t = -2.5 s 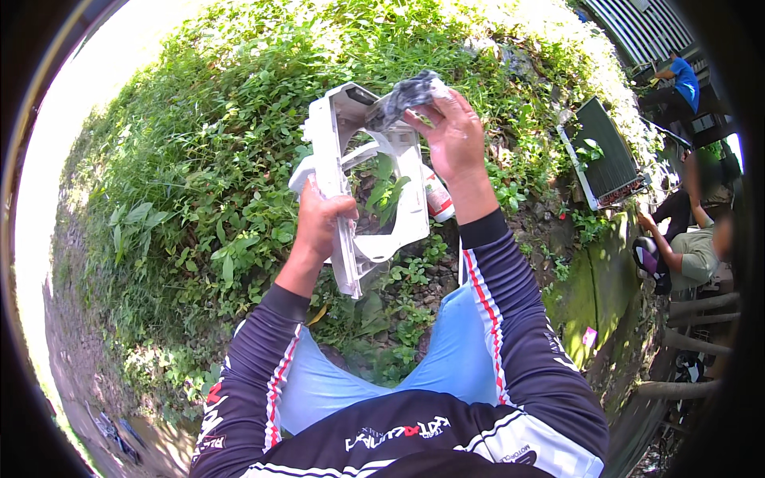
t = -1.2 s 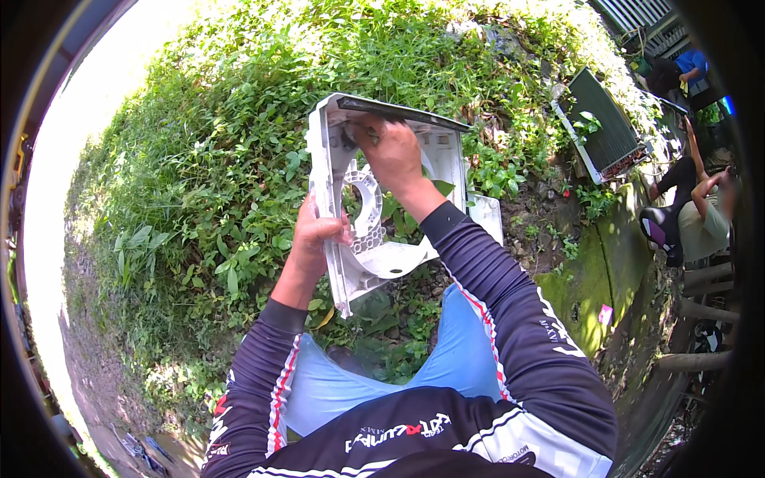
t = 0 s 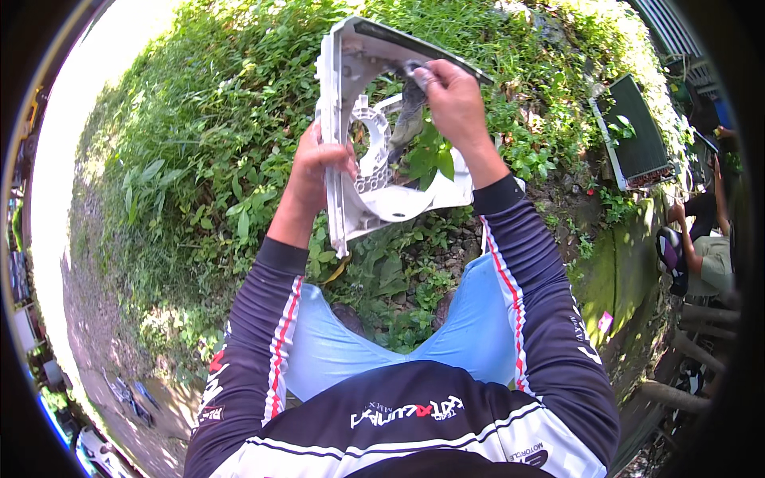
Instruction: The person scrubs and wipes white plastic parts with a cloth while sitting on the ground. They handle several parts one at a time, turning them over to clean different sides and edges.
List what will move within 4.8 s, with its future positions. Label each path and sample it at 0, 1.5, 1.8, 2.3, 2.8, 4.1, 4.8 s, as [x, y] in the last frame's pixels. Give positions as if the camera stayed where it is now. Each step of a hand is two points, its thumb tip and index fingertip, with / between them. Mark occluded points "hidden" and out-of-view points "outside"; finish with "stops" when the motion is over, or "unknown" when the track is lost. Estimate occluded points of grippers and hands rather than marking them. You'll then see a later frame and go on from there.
white plastic fan housing: [385, 134] [308, 120] [304, 118] [302, 110] [302, 111] [382, 178] [369, 190]
gray-green cloth: [410, 105] [352, 152] [342, 191] [333, 149] [384, 122] [399, 105] [378, 101]
left hand: [339, 146]/[347, 131] [280, 121]/[280, 127] [280, 123]/[278, 126] [259, 125]/[258, 123] [231, 131]/[241, 123] [354, 137]/[347, 126] [362, 140]/[356, 123]
right hand: [420, 72]/[413, 75] [351, 178]/[342, 161] [355, 201]/[332, 194] [342, 173]/[332, 154] [403, 116]/[389, 107] [382, 119]/[381, 106] [371, 115]/[389, 102]

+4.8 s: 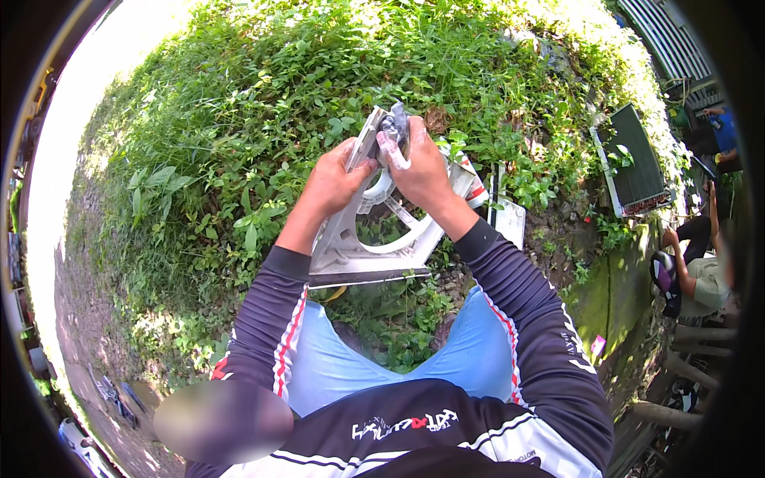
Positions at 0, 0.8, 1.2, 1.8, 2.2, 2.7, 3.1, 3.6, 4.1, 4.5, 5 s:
white plastic fan housing: [380, 213] [385, 215] [385, 219] [387, 223] [383, 222] [387, 222] stops
gray-green cloth: [394, 127] [402, 164] [406, 157] [407, 149] [400, 154] [407, 150] [403, 155] [396, 155] [394, 162] [388, 147] [392, 155]
left hand: [376, 164]/[371, 146] [375, 162]/[371, 153] [383, 165]/[377, 161] [385, 167]/[376, 162] [378, 161]/[368, 158] [384, 164]/[373, 164] [387, 176]/[374, 167] [385, 181]/[373, 166] [383, 181]/[370, 165] [373, 180]/[368, 164] [376, 187]/[373, 168]
right hand: [387, 140]/[405, 128] [393, 152]/[406, 142] [399, 143]/[405, 130] [402, 140]/[406, 125] [398, 137]/[401, 130] [403, 139]/[412, 128] [398, 137]/[407, 129] [395, 132]/[402, 128] [386, 146]/[405, 139] [390, 149]/[399, 139] [398, 140]/[408, 137]

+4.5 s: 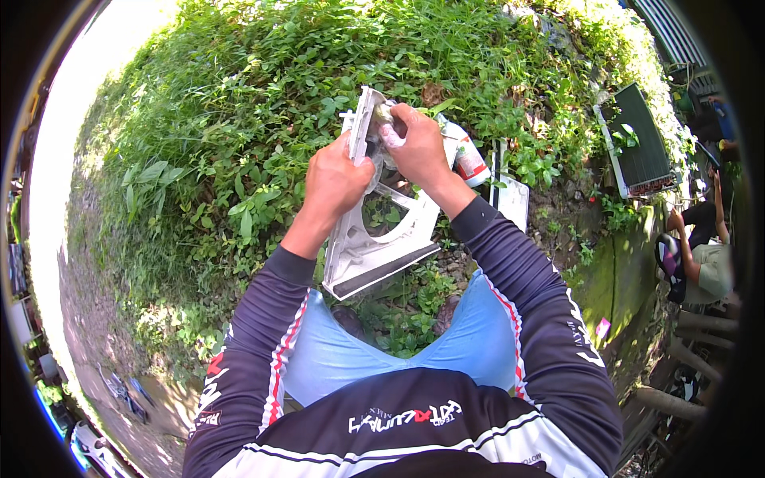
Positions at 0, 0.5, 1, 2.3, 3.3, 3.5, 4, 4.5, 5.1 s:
white plastic fan housing: [380, 206] [384, 207] [386, 207] [381, 201] [374, 189] [381, 182] [385, 181] [400, 129] [373, 166]
gray-green cloth: [382, 124] [386, 133] [387, 130] [379, 134] [337, 243] [347, 228] [363, 236] [387, 197] [418, 149]
left hand: [367, 159]/[361, 143] [370, 166]/[367, 147] [372, 167]/[368, 147] [378, 162]/[373, 132] [351, 137]/[353, 123] [363, 152]/[354, 128] [355, 172]/[360, 147] [368, 211]/[368, 135] [343, 139]/[357, 147]
right hand: [384, 126]/[393, 116] [392, 116]/[402, 113] [391, 115]/[398, 109] [380, 113]/[394, 106] [336, 250]/[342, 231] [346, 225]/[351, 201] [362, 233]/[362, 213] [453, 69]/[430, 58] [410, 117]/[406, 118]

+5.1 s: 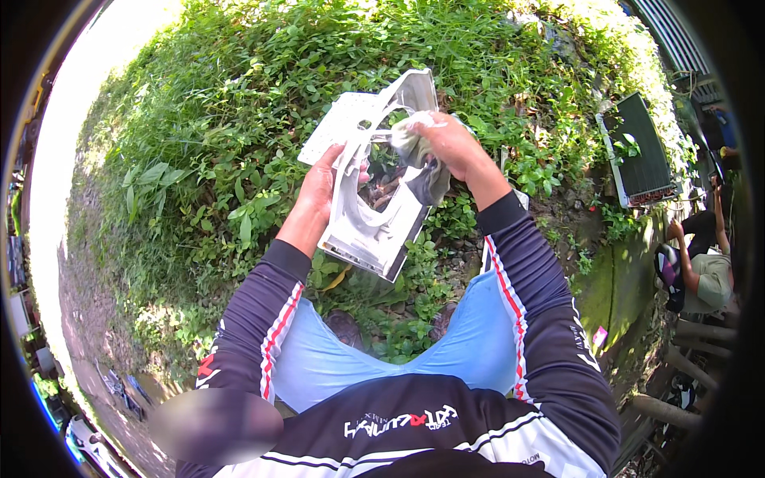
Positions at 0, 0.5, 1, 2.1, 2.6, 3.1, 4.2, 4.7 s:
white plastic fan housing: [373, 173] [388, 171] [388, 172] [379, 157] [384, 141] [381, 140] [382, 132] [388, 151]
gray-green cloth: [418, 158] [430, 118] [427, 111] [434, 131] [433, 108] [466, 115] [368, 138] [447, 92]
left hand: [344, 146]/[358, 154] [384, 179]/[384, 185] [382, 186]/[382, 193] [388, 187]/[383, 162] [388, 186]/[369, 140] [391, 187]/[367, 143] [395, 179]/[383, 132] [413, 197]/[383, 158]
right hand: [412, 125]/[408, 126] [428, 102]/[427, 90] [425, 103]/[421, 92] [432, 93]/[435, 77] [442, 122]/[437, 116] [466, 102]/[467, 90] [399, 152]/[386, 145] [456, 101]/[447, 87]

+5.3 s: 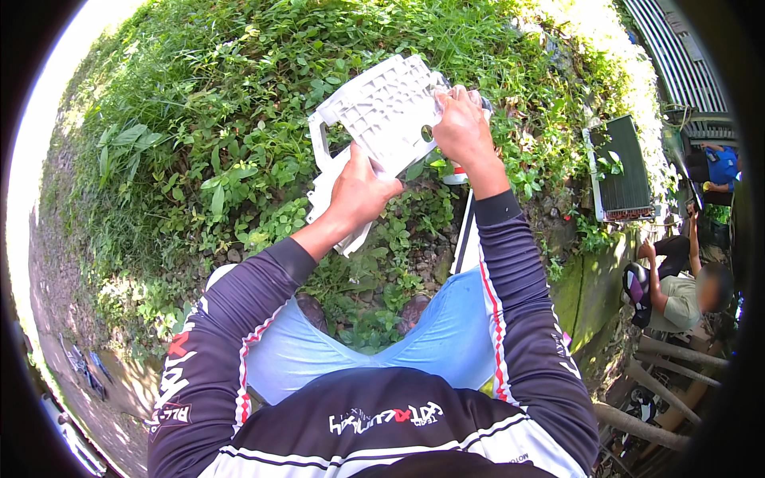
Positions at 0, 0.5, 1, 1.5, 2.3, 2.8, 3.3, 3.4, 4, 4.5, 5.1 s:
white plastic fan housing: [378, 131] [378, 137] [380, 133] [379, 124] [371, 118] [368, 118] [369, 129] [362, 119] [359, 142] [365, 142] [368, 136]
gray-green cloth: [452, 93] [448, 94] [493, 90] [381, 125] [378, 127] [384, 133] [484, 118] [493, 103] [395, 122] [456, 113] [430, 116]
left hand: [397, 182]/[371, 141] [400, 185]/[375, 140] [396, 175]/[376, 124] [390, 178]/[378, 130] [396, 156]/[372, 118] [391, 164]/[368, 121] [399, 185]/[378, 138] [391, 190]/[383, 140] [364, 211]/[378, 190] [380, 211]/[384, 203] [382, 205]/[386, 198]
right hand: [445, 115]/[436, 92] [450, 112]/[448, 93] [527, 87]/[513, 64] [401, 129]/[394, 108] [389, 145]/[378, 118] [396, 145]/[386, 124] [525, 84]/[518, 67] [531, 79]/[521, 60] [401, 136]/[391, 116] [456, 91]/[454, 82] [449, 123]/[421, 109]

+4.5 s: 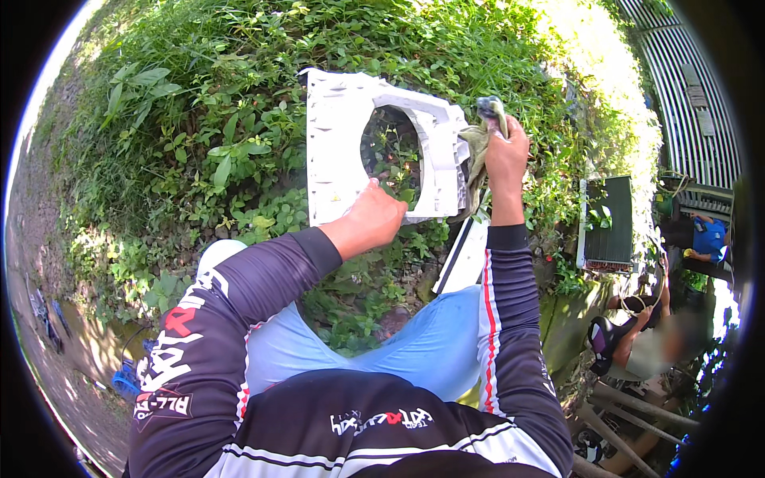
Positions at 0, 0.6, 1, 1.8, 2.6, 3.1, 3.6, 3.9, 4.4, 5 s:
white plastic fan housing: [385, 148] [390, 143] [391, 140] [396, 135] [392, 134] [399, 125] [399, 126] [396, 126] [395, 129] [397, 134]
gray-green cloth: [480, 143] [457, 140] [455, 145] [433, 174] [467, 158] [438, 189] [439, 193] [443, 193] [460, 166] [462, 132]
left hand: [385, 219]/[390, 212] [388, 214]/[393, 208] [389, 213]/[396, 206] [396, 210]/[394, 206] [388, 202]/[390, 196] [396, 199]/[395, 194] [397, 199]/[393, 194] [393, 198]/[390, 194] stops
right hand: [486, 123]/[486, 113] [473, 151]/[451, 132] [464, 154]/[448, 137] [430, 185]/[432, 178] [467, 171]/[473, 163] [440, 204]/[450, 197] [445, 225]/[441, 205] [444, 223]/[441, 202] [457, 172]/[460, 170] [466, 125]/[472, 117]

